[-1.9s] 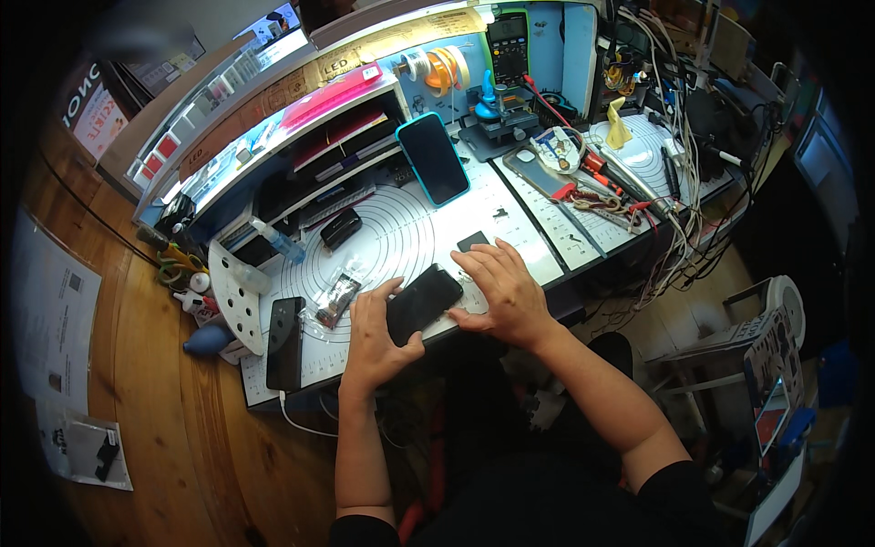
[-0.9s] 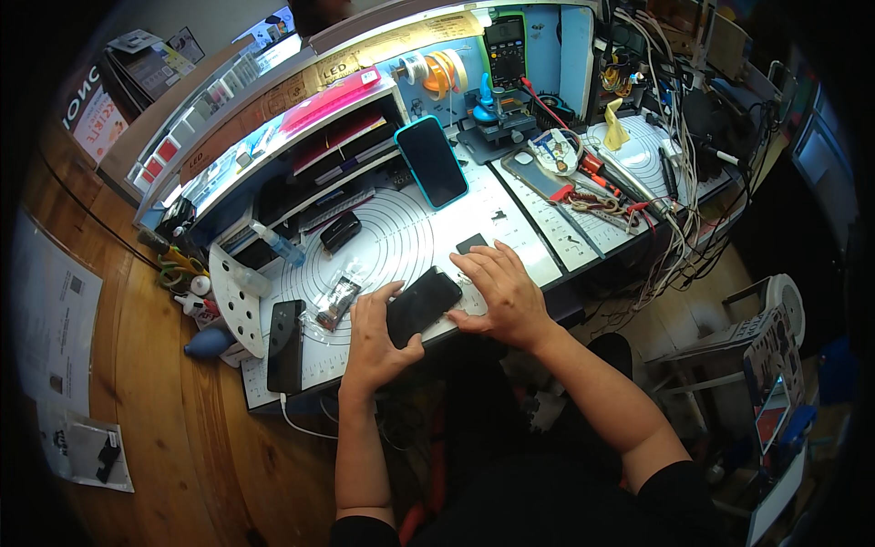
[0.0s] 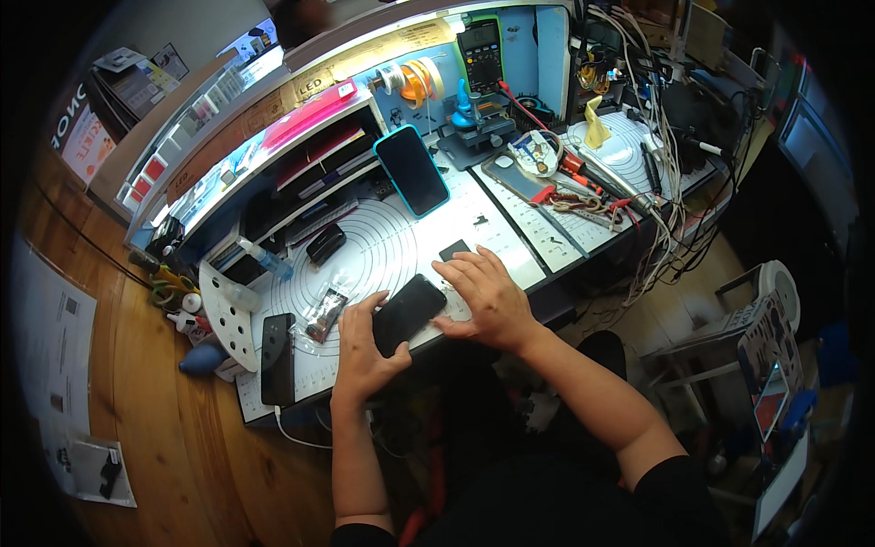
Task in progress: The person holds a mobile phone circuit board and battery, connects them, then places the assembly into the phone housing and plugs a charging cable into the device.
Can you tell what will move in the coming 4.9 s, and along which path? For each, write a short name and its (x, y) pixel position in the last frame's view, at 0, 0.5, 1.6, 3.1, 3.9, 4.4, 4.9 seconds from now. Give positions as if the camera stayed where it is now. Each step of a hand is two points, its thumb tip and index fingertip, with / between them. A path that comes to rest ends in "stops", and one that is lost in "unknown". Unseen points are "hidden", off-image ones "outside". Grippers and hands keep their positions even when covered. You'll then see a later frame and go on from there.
black smartphone: (407, 313) (408, 315) (437, 339) (497, 409) (490, 334) (527, 339) (541, 338)
left hand: (399, 345)/(384, 293) (398, 346)/(381, 294) (451, 365)/(407, 332) (457, 368)/(510, 372) (428, 306)/(469, 265) (467, 300)/(518, 273) (487, 295)/(539, 273)
right hand: (440, 320)/(438, 263) (440, 320)/(438, 264) (440, 397)/(442, 374) (537, 377)/(541, 372) (555, 387)/(547, 380) (563, 391)/(553, 385) (570, 393)/(559, 386)

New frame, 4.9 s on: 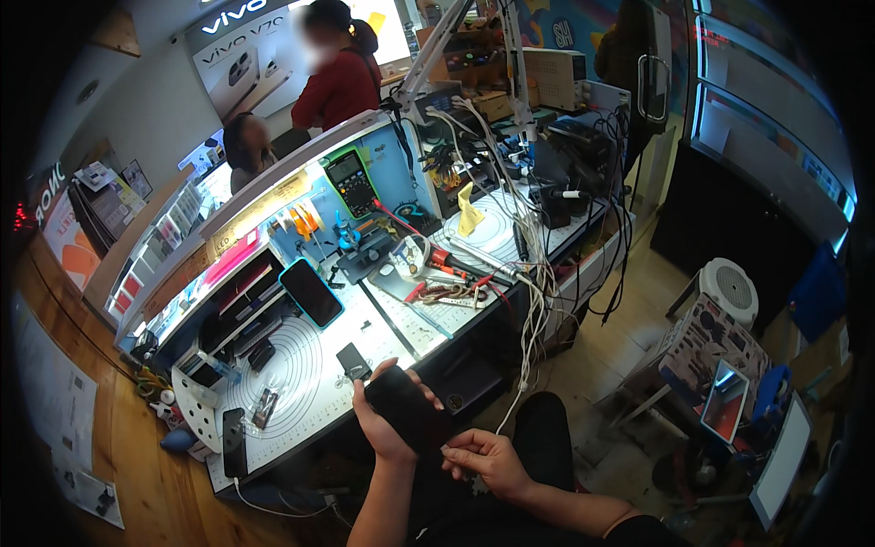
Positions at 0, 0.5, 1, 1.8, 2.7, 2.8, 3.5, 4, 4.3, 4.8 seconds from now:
black smartphone: (407, 410) (411, 414) (411, 416) (320, 395) stops
white charging cable: (513, 408) (514, 408) (510, 411) (437, 405) (423, 397) stops
left hand: (356, 382)/(395, 360) (358, 384)/(398, 362) (357, 388)/(398, 365) (271, 384)/(293, 357) stops
right hand: (451, 452)/(444, 448) (452, 454)/(446, 452) (452, 457)/(447, 456) (454, 453)/(453, 431) (523, 441)/(545, 404) (523, 440)/(545, 403) (518, 421)/(542, 386) (523, 396)/(540, 386) (530, 395)/(544, 387) (530, 411)/(544, 387)

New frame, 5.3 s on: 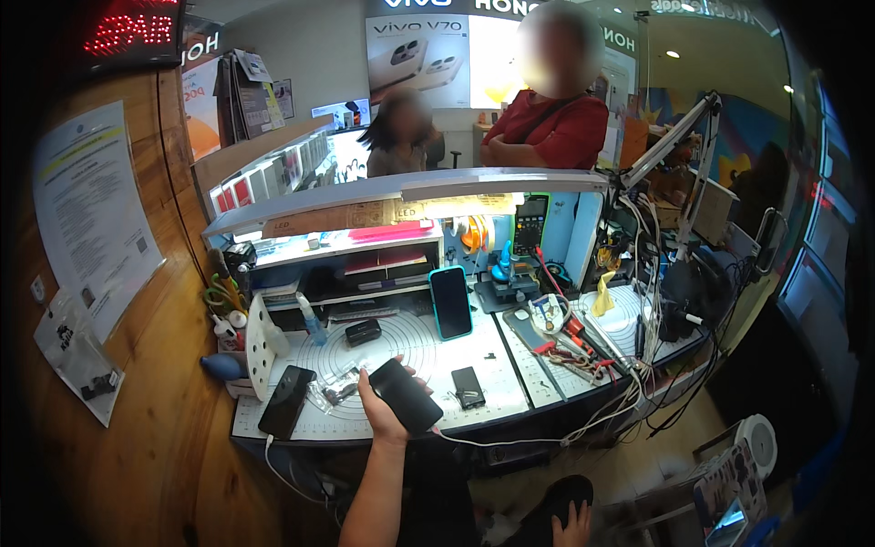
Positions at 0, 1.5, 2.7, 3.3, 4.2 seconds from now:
right hand: (554, 521)/(573, 504) (544, 505)/(567, 484) unknown

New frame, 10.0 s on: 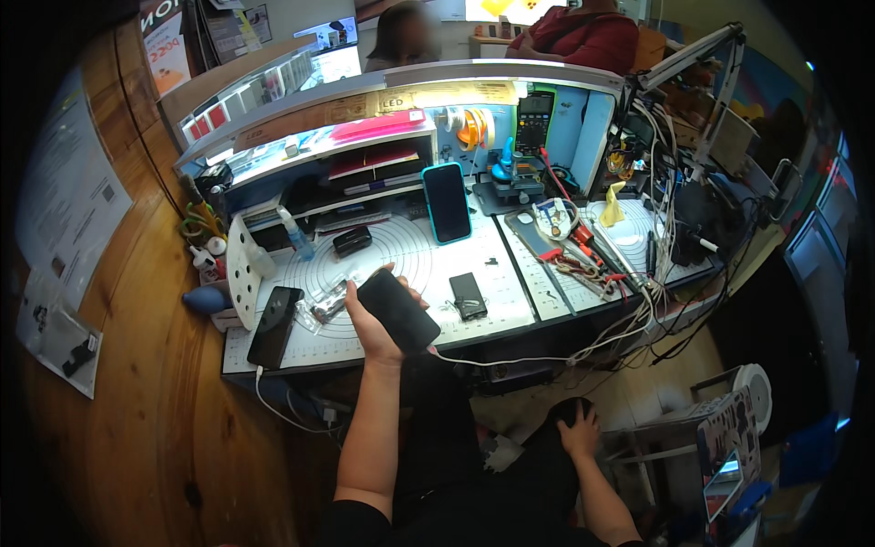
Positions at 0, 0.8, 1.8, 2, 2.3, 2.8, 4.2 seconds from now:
flat black phone battery: (468, 295) (468, 295) (468, 295) (468, 296) (531, 264) (581, 255) (587, 256)
white charging cable: (513, 361) (510, 362) (540, 359) (539, 360) (506, 362) stops
right hand: (558, 423)/(580, 402) (557, 422)/(575, 403) (455, 313)/(481, 308) (460, 311)/(484, 306) (523, 279)/(547, 271) (571, 268)/(596, 260) (525, 276)/(528, 273)

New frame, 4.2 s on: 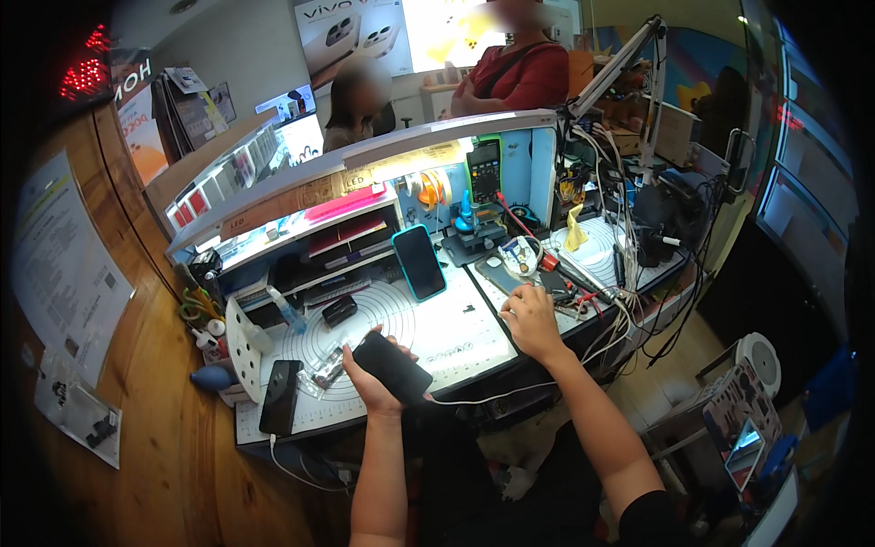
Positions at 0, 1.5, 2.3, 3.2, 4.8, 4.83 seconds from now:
white charging cable: (506, 394) (508, 393) (538, 386) (522, 383) (520, 398) (520, 398)
right hand: (504, 314)/(507, 311) (497, 321)/(486, 309) (469, 381)/(475, 370) (420, 401)/(424, 388) (425, 397)/(418, 400) (425, 397)/(418, 400)

